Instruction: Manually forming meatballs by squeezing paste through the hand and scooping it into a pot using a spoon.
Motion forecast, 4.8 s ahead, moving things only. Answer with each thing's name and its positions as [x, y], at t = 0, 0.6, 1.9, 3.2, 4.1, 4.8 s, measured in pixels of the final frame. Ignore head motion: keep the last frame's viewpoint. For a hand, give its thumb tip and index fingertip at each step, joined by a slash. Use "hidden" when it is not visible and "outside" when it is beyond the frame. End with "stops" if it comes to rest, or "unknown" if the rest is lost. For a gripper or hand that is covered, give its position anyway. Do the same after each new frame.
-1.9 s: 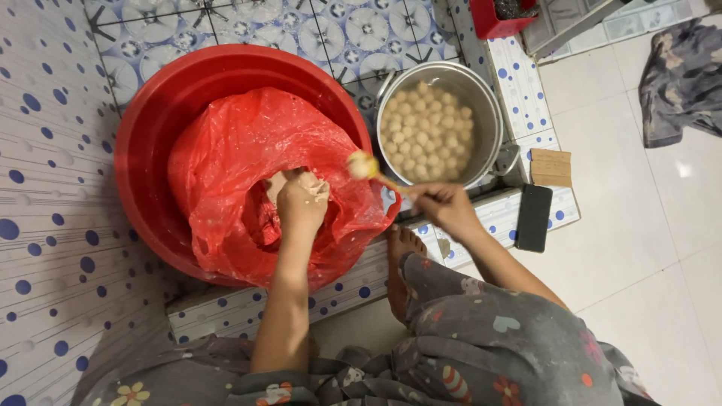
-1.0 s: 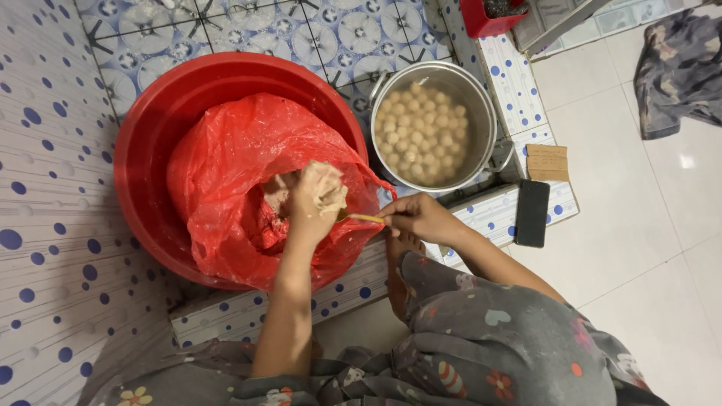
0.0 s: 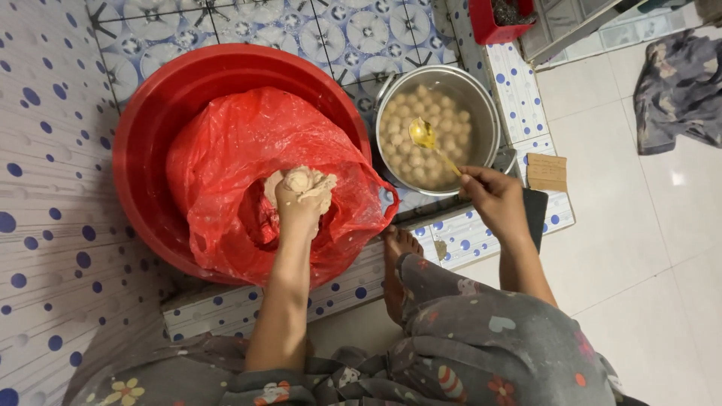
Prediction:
gold spoon: [437, 151] [411, 171] [395, 159] [393, 163] [354, 194] [335, 211]
handful of beige meat paste: [307, 184] [321, 187] [317, 191] [313, 190] [314, 198] [299, 199]
left hand: [322, 179]/[313, 181] [343, 182]/[335, 173] [338, 185]/[335, 189] [326, 193]/[321, 190] [316, 177]/[302, 184] [294, 166]/[289, 178]
right hand: [463, 179]/[459, 169] [435, 183]/[427, 178] [426, 186]/[418, 177] [422, 181]/[419, 186] [383, 209]/[374, 205] [368, 226]/[356, 219]

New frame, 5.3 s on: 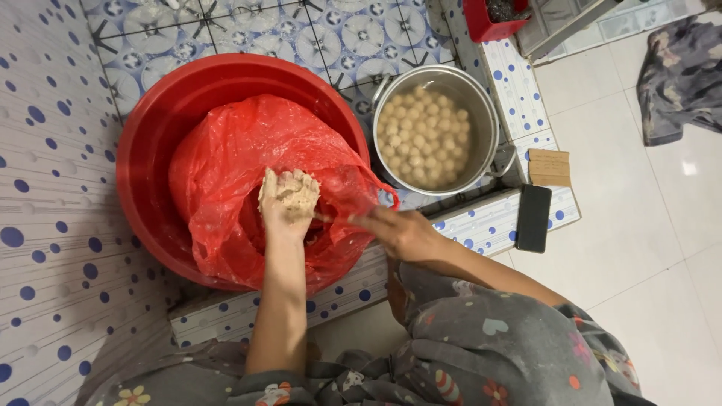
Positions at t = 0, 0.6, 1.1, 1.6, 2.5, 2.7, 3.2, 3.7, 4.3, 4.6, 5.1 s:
gold spoon: [323, 217] [326, 198] [365, 171] [367, 172] [365, 173] [365, 174] [370, 158] [329, 185] [402, 183] [451, 171] [446, 166]
handful of beige meat paste: [293, 195] [304, 190] [294, 184] [298, 184] [302, 187] [301, 190] [304, 186] [313, 194] [310, 188] [306, 190] hidden
beige meatball: hidden hidden hidden hidden hidden hidden hidden [300, 189] [381, 171] hidden hidden
left hand: [261, 170]/[280, 178] [284, 169]/[295, 174] [303, 164]/[291, 184] [305, 170]/[309, 171] [327, 185]/[318, 174] [322, 185]/[310, 186] [334, 187]/[322, 173] [336, 185]/[326, 188] [326, 192]/[319, 192] [322, 189]/[315, 187] [317, 213]/[305, 206]
right hand: [377, 222]/[354, 213] [374, 218]/[353, 202] [390, 198]/[383, 190] [393, 197]/[388, 189] [392, 199]/[387, 191] [392, 199]/[387, 191] [400, 186]/[394, 175] [382, 203]/[363, 196] [434, 201]/[427, 192] [468, 196]/[465, 187] [465, 192]/[461, 184]

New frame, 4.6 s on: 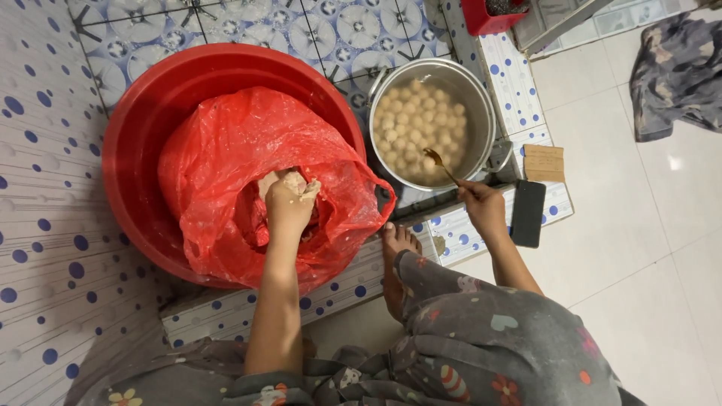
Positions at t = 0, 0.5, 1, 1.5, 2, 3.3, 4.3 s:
gold spoon: [443, 167] [438, 162] [424, 166] stops
handful of beige meat paste: [298, 186] hidden hidden hidden hidden hidden [276, 210]
left hand: [314, 185]/[307, 184] [309, 210]/[297, 203] [283, 205]/[280, 198] [265, 217]/[262, 218] [257, 250]/[248, 242] [284, 203]/[276, 209] [287, 219]/[283, 205]
right hand: [460, 192]/[457, 182] [457, 187]/[453, 179] [444, 189]/[441, 181] stops

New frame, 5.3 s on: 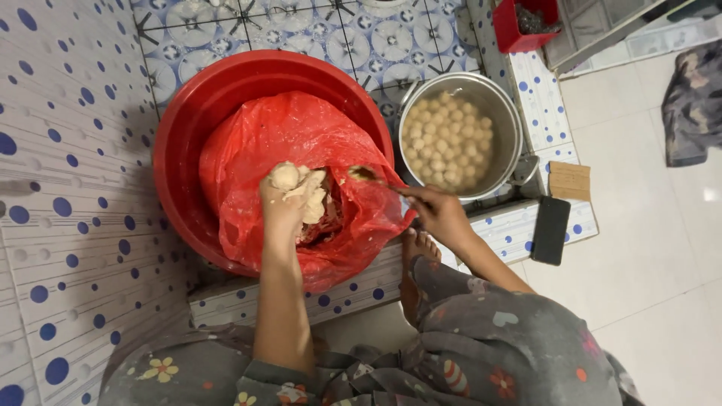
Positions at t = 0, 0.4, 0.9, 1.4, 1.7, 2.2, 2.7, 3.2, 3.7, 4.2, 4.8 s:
gold spoon: [379, 182] [393, 186] [389, 189] [390, 186] [391, 184] [392, 186] [391, 186] [390, 186] [390, 188] [390, 169] [375, 157]
handful of beige meat paste: [302, 191] [315, 211] [317, 211] [320, 212] [303, 196] [306, 182] [310, 180] [318, 184] stops
left hand: [320, 174]/[304, 174] [329, 197]/[324, 206] [325, 202]/[323, 200] [330, 210]/[328, 203] [300, 180]/[314, 177] [324, 168]/[313, 156] [299, 160]/[322, 170] [343, 170]/[324, 166] [344, 183]/[334, 165] [327, 169]/[325, 173] [344, 175]/[331, 174]
right hand: [410, 201]/[399, 191] [422, 207]/[415, 198] [417, 209]/[411, 200] [420, 208]/[413, 199] [420, 207]/[413, 198] [421, 207]/[414, 197] [421, 207]/[414, 198] [418, 208]/[412, 199] [418, 208]/[412, 199] [423, 194]/[416, 183] [410, 182]/[396, 169]

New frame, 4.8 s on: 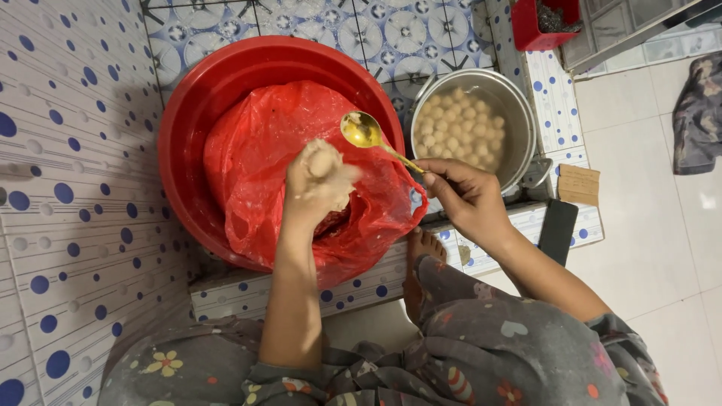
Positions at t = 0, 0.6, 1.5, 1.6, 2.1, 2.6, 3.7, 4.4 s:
gold spoon: [387, 148] [356, 159] [433, 168] [454, 152] [481, 130] [459, 130] [461, 141] [459, 144]
beige meatball: [320, 162] [320, 168] [409, 145] [434, 134] hidden hidden hidden hidden
left hand: [353, 166]/[340, 163] [352, 168]/[342, 169] [333, 178]/[328, 178] [331, 182]/[326, 181] [317, 194]/[300, 175] [330, 193]/[310, 186] [335, 168]/[323, 165] [337, 166]/[335, 161]
right hand: [422, 175]/[409, 161] [410, 186]/[389, 173] [461, 186]/[454, 176] [474, 175]/[471, 169] [493, 153]/[489, 145] [475, 149]/[469, 143] [476, 167]/[471, 157] [474, 174]/[471, 166]

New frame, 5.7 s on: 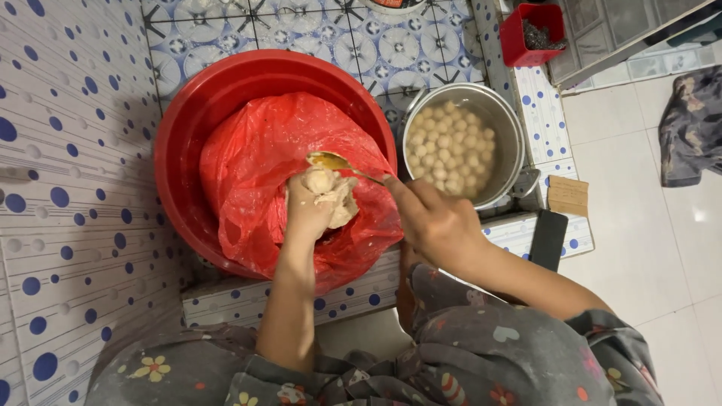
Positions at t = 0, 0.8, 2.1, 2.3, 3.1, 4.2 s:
gold spoon: [353, 170] [408, 166] [371, 199] [367, 203] [382, 190] [397, 186]
handful of beige meat paste: [334, 197] [328, 186] [329, 184] [329, 184] [333, 191] [327, 183]
beige meatball: [319, 180] [385, 150] hidden hidden hidden hidden
left hand: [353, 187]/[340, 186] [340, 187]/[337, 185] [339, 180]/[332, 176] [338, 177]/[332, 175] [308, 150]/[317, 169] [331, 166]/[332, 169]
right hand: [411, 194]/[390, 179] [437, 189]/[428, 182] [407, 218]/[392, 209] [402, 218]/[392, 213] [413, 209]/[401, 199] [427, 209]/[419, 199]

